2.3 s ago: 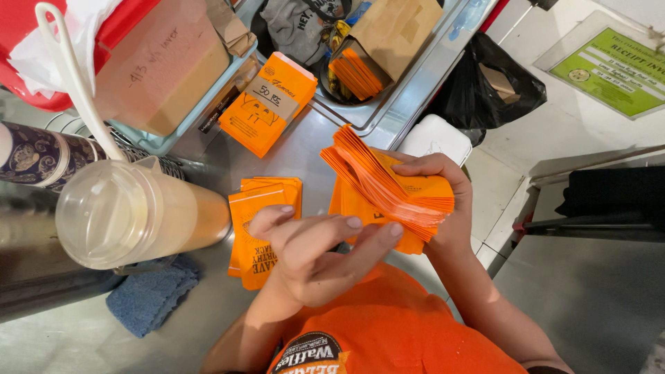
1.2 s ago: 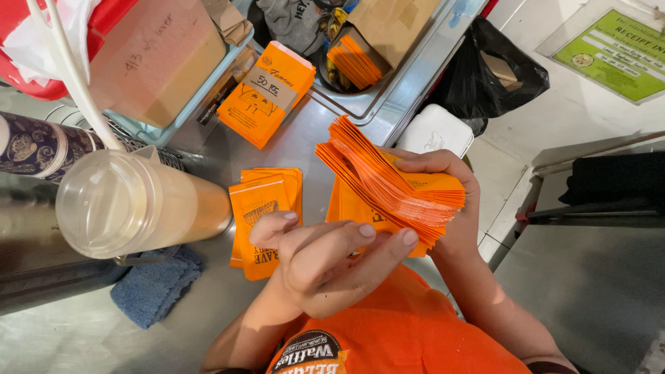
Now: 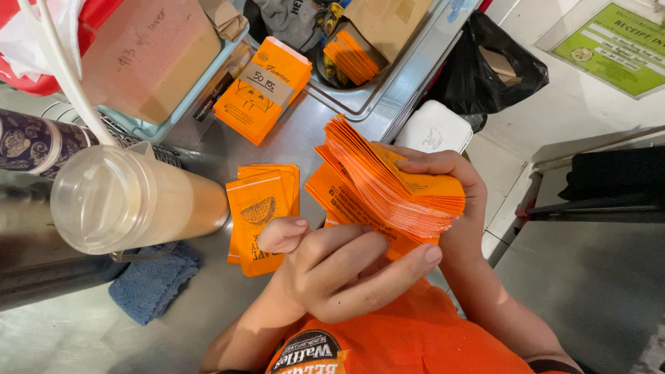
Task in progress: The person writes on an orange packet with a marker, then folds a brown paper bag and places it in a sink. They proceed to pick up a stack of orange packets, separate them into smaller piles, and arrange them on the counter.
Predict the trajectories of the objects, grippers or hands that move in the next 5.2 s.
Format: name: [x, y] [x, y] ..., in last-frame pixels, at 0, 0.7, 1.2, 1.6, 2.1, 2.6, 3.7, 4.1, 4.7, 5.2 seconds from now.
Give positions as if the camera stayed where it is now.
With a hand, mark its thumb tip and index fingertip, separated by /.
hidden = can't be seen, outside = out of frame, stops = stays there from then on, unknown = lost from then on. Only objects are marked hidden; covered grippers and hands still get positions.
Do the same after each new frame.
thick stack of orange waffle packets: [387, 191] [390, 162] [433, 205] [398, 201] [391, 188] [387, 195] [400, 215] [407, 214] [411, 211] [413, 209]
thin batch of orange waffle packets: hidden [380, 233] [368, 241] [352, 211] [344, 214] [342, 214] hidden hidden hidden hidden
left hand: [405, 250]/[431, 254] [363, 214]/[383, 193] [324, 182]/[332, 171] [350, 176]/[338, 158] [325, 182]/[328, 162] [340, 174]/[356, 127] [375, 250]/[403, 216] [407, 254]/[432, 236] [407, 276]/[429, 245] [430, 271]/[450, 245]
right hand: [410, 179]/[408, 170] [429, 184]/[408, 152] [425, 185]/[383, 170] [406, 192]/[378, 180] [399, 191]/[396, 166] [380, 197]/[388, 151] [430, 218]/[434, 207] [443, 223]/[441, 211] stops

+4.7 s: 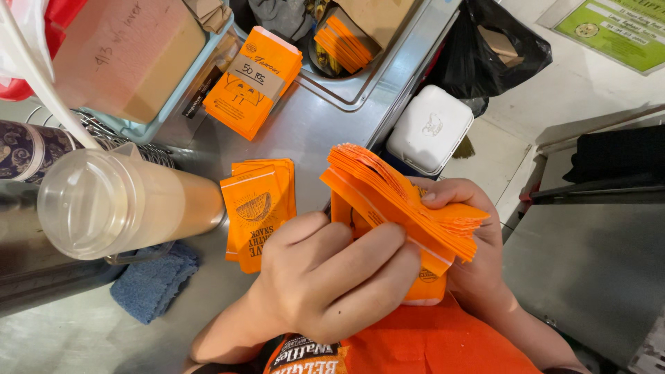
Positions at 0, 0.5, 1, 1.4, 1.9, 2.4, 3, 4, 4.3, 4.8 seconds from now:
thick stack of orange waffle packets: [400, 208] [403, 207] [403, 205] [402, 204] [398, 202] [393, 168] [347, 107] [320, 112] stops
thin batch of orange waffle packets: hidden hidden hidden hidden hidden [358, 231] [283, 222] [307, 230] [308, 226] [345, 146]
left hand: [395, 278]/[415, 247] [419, 273]/[437, 247] [418, 266]/[431, 249] [408, 275]/[420, 259] [418, 272]/[437, 240] [375, 212]/[387, 183] [294, 136]/[290, 125] [360, 162]/[347, 154] [362, 149]/[352, 139] [332, 52]/[320, 50]
right hand: [435, 219]/[430, 204] [436, 219]/[431, 203] [432, 217]/[430, 200] [433, 215]/[430, 202] [433, 213]/[428, 200] [418, 201]/[412, 168] [361, 110]/[362, 103] [393, 128]/[382, 138] [386, 128]/[374, 132] [383, 140]/[385, 143]

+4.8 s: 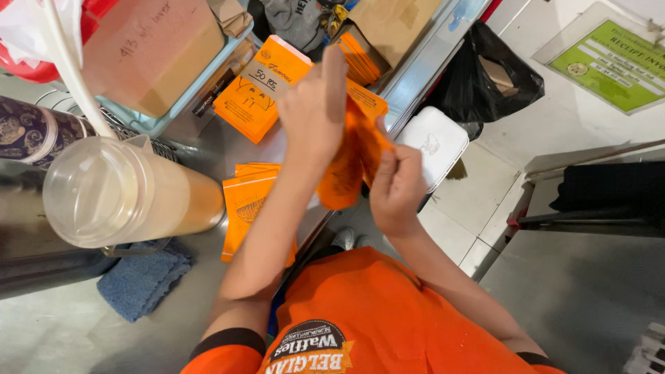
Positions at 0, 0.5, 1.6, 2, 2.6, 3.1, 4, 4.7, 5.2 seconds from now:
thin batch of orange waffle packets: [351, 156] [354, 170] [301, 183] [323, 176] [368, 199] [398, 209] [402, 205] [409, 211] [401, 210]
left hand: [344, 68]/[333, 66] [310, 121]/[312, 114] [281, 174]/[285, 168] [308, 183]/[302, 170] [316, 183]/[297, 145] [383, 243]/[382, 237] [353, 239]/[394, 212] [376, 260]/[386, 240] [377, 248]/[388, 218]
right hand: [387, 152]/[389, 154] [345, 187]/[342, 177] [318, 197]/[320, 179] [337, 182]/[337, 159] [379, 182]/[365, 168] [409, 190]/[384, 164] [417, 170]/[390, 165] [414, 181]/[394, 170] [406, 193]/[382, 171]

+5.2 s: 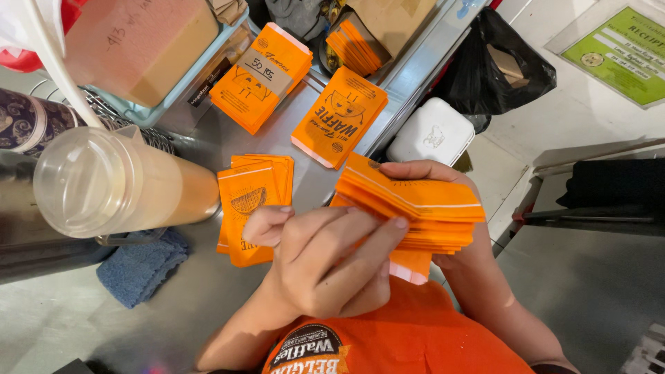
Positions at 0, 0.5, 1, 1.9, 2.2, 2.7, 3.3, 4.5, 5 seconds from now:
thin batch of orange waffle packets: [407, 211] [379, 225] [271, 220] [305, 218] [291, 202] [276, 192] [287, 207] [294, 208] [295, 210]
loose pile of orange waffle packets: [253, 206] [253, 206] [253, 206] [285, 208] [245, 176] [243, 190] [248, 209] [260, 206] [261, 207]
left hand: [380, 252]/[395, 223] [370, 215]/[377, 182] [225, 228]/[208, 211] [295, 222]/[269, 219] [276, 213]/[256, 188] [288, 202]/[238, 185] [279, 212]/[255, 200] [280, 231]/[260, 202] [283, 238]/[264, 207]
right hand: [415, 193]/[390, 169] [380, 200]/[374, 191] [324, 189]/[321, 179] [318, 219]/[325, 198] [314, 203]/[309, 174] [295, 198]/[302, 152] [299, 203]/[294, 172] [305, 203]/[302, 179] [305, 203]/[299, 182]

